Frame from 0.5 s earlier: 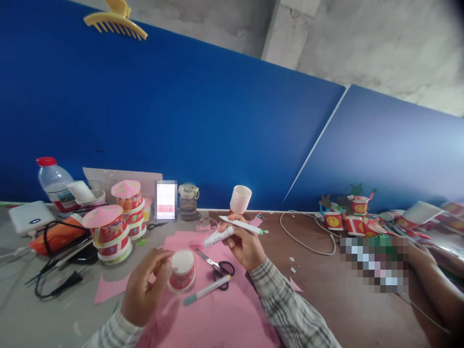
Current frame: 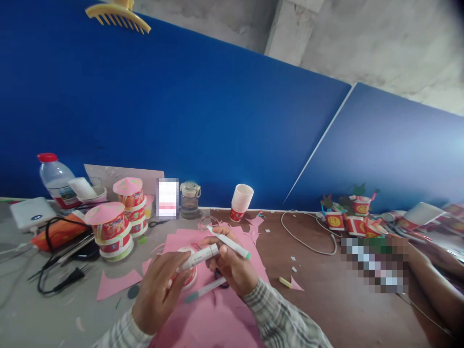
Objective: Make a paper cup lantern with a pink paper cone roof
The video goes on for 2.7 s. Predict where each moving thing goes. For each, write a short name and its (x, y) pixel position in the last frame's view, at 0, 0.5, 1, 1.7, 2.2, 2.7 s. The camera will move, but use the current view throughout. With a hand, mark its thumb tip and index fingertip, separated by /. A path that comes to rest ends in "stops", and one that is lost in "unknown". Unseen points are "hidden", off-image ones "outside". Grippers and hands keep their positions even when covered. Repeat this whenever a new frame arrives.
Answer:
white marker with green end: (231, 244) (231, 254) (231, 258) (229, 268) (232, 264) (224, 248)
white glue stick: (199, 256) (200, 261) (199, 265) (198, 272) (206, 279) (217, 299)
left hand: (187, 274)/(191, 255) (184, 275)/(192, 257) (184, 278)/(189, 263) (184, 286)/(187, 267) (202, 293)/(203, 303) (209, 305)/(222, 312)
right hand: (219, 249)/(217, 235) (210, 258)/(214, 244) (209, 258)/(213, 248) (206, 270)/(206, 259) (212, 263)/(210, 260) (220, 247)/(216, 247)

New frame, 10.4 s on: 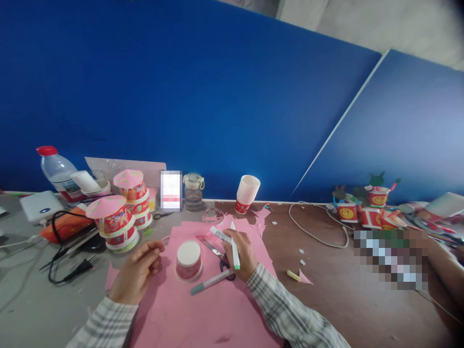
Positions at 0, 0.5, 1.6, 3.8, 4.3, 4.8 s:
white marker with green end: (235, 248) (232, 249) (240, 247) hidden hidden (255, 240)
white glue stick: (222, 236) (222, 238) (227, 233) hidden hidden (235, 227)
pink paper circle: (207, 235) (207, 235) (207, 235) (207, 235) (199, 211) (183, 255)
left hand: (162, 249)/(161, 242) (188, 280)/(183, 244) (166, 251)/(170, 246) (192, 234)/(197, 227) (191, 220)/(194, 216) (163, 252)/(172, 244)

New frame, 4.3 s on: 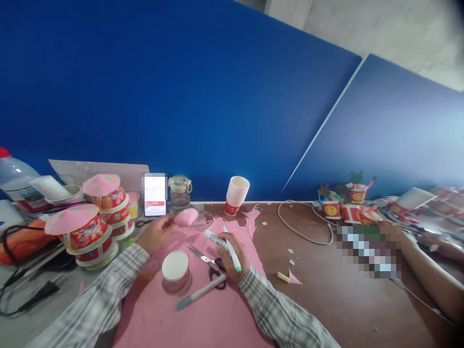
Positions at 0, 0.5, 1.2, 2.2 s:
white marker with green end: hidden (245, 247) (235, 288) (241, 273)
white glue stick: hidden (224, 234) (201, 272) (211, 258)
pink paper circle: (186, 217) (165, 272) (186, 294) outside
left hand: (178, 227)/(181, 223) (143, 270)/(153, 259) (167, 292)/(170, 265) (212, 344)/outside

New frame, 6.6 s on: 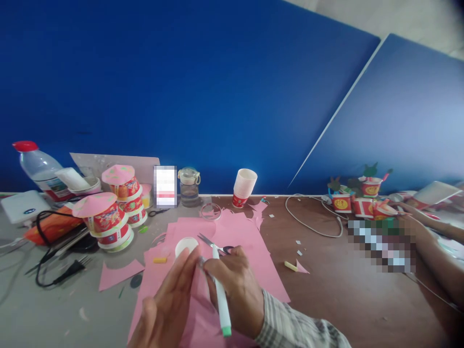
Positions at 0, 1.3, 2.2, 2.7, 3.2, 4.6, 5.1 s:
white marker with green end: (220, 293) (245, 309) (220, 305) (212, 310) (215, 298) (209, 308) (211, 297)
white glue stick: (205, 267) (212, 283) (201, 279) (194, 288) (201, 277) (195, 282) (198, 273)
pink paper circle: (201, 288) (201, 307) (190, 296) (188, 304) (191, 295) hidden (193, 290)
left hand: (146, 293)/(182, 254) (194, 281)/(197, 274) (163, 271)/(194, 254) (192, 293)/(190, 260) (181, 289)/(183, 261) unknown
right hand: (206, 273)/(207, 277) (216, 290)/(212, 282) (199, 294)/(198, 283) (193, 297)/(192, 291) (201, 283)/(202, 282) (196, 287)/(195, 287) (200, 283)/(199, 279)

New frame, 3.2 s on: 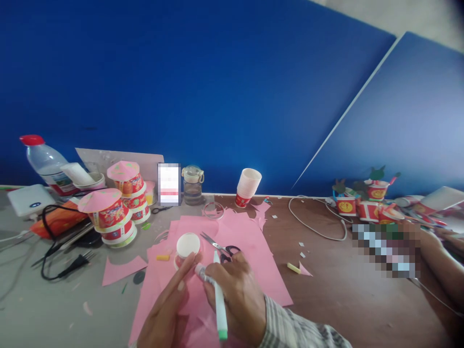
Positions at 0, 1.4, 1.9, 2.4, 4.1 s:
white marker with green end: (219, 298) (213, 307) (215, 296) (223, 284) (218, 297)
white glue stick: (204, 276) (199, 280) (202, 272) (211, 264) (204, 272)
pink paper circle: (194, 294) hidden (196, 288) (206, 278) (195, 284)
right hand: (205, 282)/(206, 281) (200, 286)/(199, 286) (204, 281)/(203, 278) (210, 270)/(212, 270) (204, 278)/(206, 280)

